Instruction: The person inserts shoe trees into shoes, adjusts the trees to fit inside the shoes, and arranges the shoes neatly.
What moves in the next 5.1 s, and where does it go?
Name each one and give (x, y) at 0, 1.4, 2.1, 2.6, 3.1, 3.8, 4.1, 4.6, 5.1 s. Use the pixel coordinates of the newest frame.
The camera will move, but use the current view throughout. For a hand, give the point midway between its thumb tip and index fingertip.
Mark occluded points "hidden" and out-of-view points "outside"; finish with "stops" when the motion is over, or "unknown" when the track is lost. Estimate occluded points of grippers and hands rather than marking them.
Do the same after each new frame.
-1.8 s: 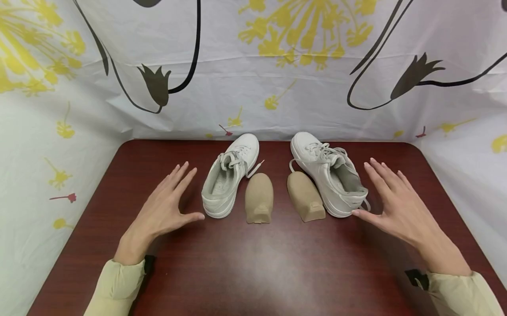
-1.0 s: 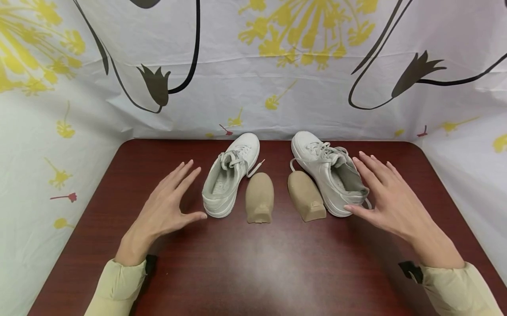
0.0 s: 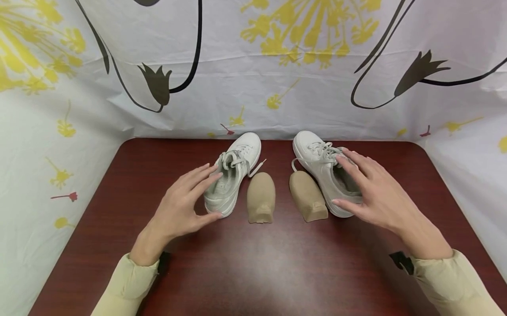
left hand: (227, 195) (252, 209) (267, 223) (271, 228) (273, 227) (272, 219) (272, 214) (272, 210) (273, 207)
right hand: (341, 179) (324, 173) (316, 168) (308, 168) (303, 168) (299, 167) (296, 167) (291, 167) (288, 168)

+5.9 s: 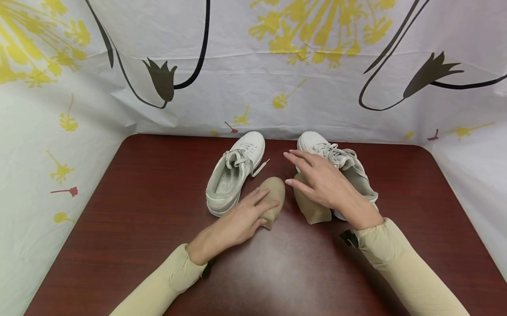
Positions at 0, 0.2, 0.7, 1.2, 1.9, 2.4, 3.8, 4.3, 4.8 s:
tan cardboard shoe tree: (270, 201) (270, 201) (270, 201) (271, 204) (269, 208) (267, 211) (266, 218) stops
right hand: (291, 168) (291, 169) (290, 167) (286, 165) (278, 166) (274, 166) (256, 165) (252, 166) (250, 165)

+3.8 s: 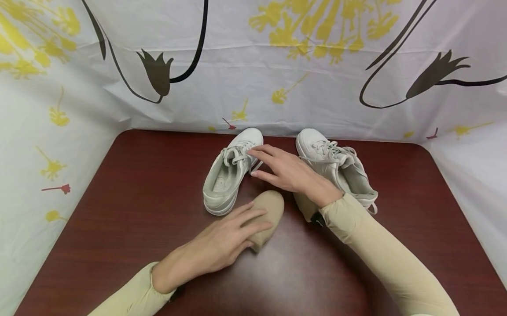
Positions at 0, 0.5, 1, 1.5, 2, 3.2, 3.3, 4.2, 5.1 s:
tan cardboard shoe tree: (265, 219) (265, 218) (265, 218) (262, 225) (258, 224) (253, 216) (252, 217) (232, 203) (223, 199)
left hand: (266, 235) (265, 234) (265, 232) (266, 237) (263, 239) (255, 232) (255, 232) (234, 215) (224, 207)
right hand: (255, 163) (251, 164) (249, 164) (248, 163) stops

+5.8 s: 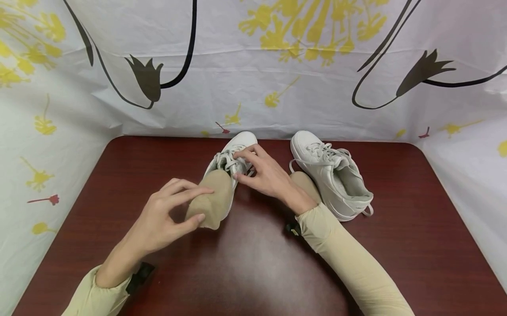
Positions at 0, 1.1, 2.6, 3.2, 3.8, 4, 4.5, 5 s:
tan cardboard shoe tree: (212, 199) (212, 198) (213, 192) (213, 193) (213, 190) (213, 189) (213, 187) (214, 185)
left hand: (212, 204) (214, 201) (209, 191) (212, 192) (212, 187) (213, 184) (215, 182) (216, 177)

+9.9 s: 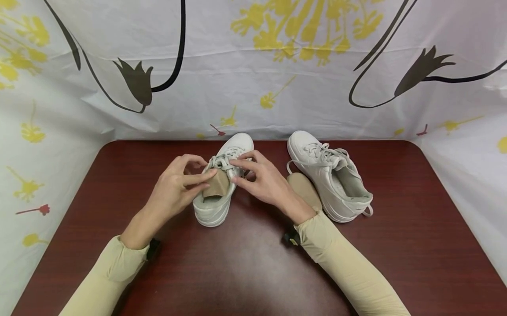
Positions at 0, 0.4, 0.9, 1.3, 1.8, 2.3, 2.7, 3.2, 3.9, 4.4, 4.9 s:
left hand: (217, 179) (218, 179) (217, 178) (217, 178) (216, 179) (220, 178) (218, 179) (212, 179) (210, 172) stops

